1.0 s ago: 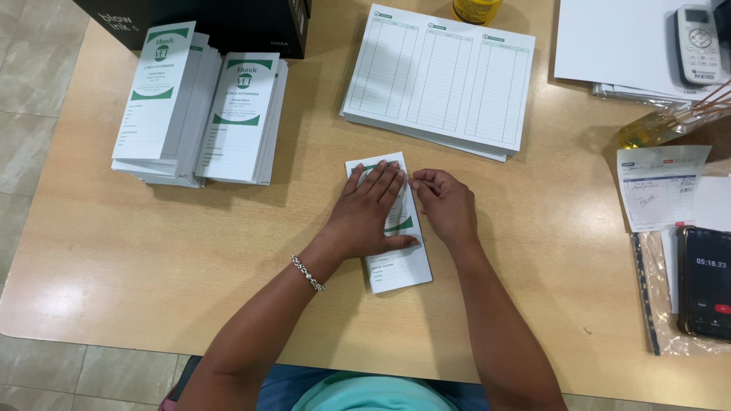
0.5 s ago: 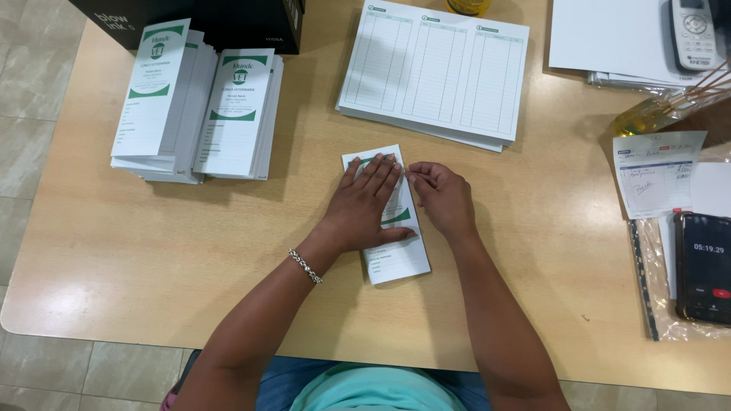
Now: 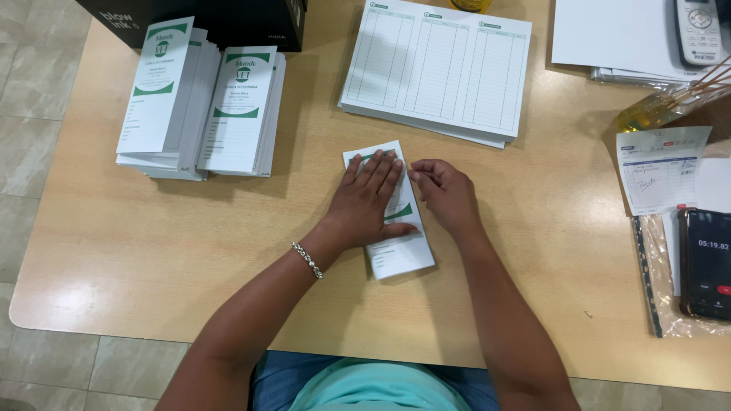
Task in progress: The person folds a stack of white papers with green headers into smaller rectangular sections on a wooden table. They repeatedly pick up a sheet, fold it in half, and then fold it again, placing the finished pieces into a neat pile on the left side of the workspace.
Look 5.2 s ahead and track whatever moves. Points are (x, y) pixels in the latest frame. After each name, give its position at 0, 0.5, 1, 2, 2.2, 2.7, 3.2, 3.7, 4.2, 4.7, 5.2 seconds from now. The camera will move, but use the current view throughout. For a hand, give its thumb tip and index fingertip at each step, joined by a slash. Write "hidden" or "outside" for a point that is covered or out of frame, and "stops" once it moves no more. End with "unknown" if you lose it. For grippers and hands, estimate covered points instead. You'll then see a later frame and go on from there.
folded white leaflet with green logo: (388, 210) (389, 200) (410, 196) (411, 196) (410, 198) (412, 198) (412, 198) (408, 192) (418, 165) (249, 84) (270, 123)
left hand: (418, 228)/(400, 164) (400, 201)/(358, 195) (404, 229)/(426, 210) (418, 225)/(427, 199) (411, 230)/(423, 202) (408, 232)/(424, 201) (408, 222)/(424, 204) (424, 248)/(428, 200) (421, 248)/(408, 241) (238, 127)/(221, 100) (297, 133)/(255, 126)
right hand: (419, 175)/(415, 167) (427, 239)/(421, 225) (443, 199)/(447, 194) (470, 170)/(475, 177) (491, 163)/(498, 170) (455, 189)/(462, 193) (385, 284)/(394, 287) (444, 184)/(483, 155) (479, 159)/(478, 159) (421, 202)/(426, 191) (416, 198)/(418, 191)

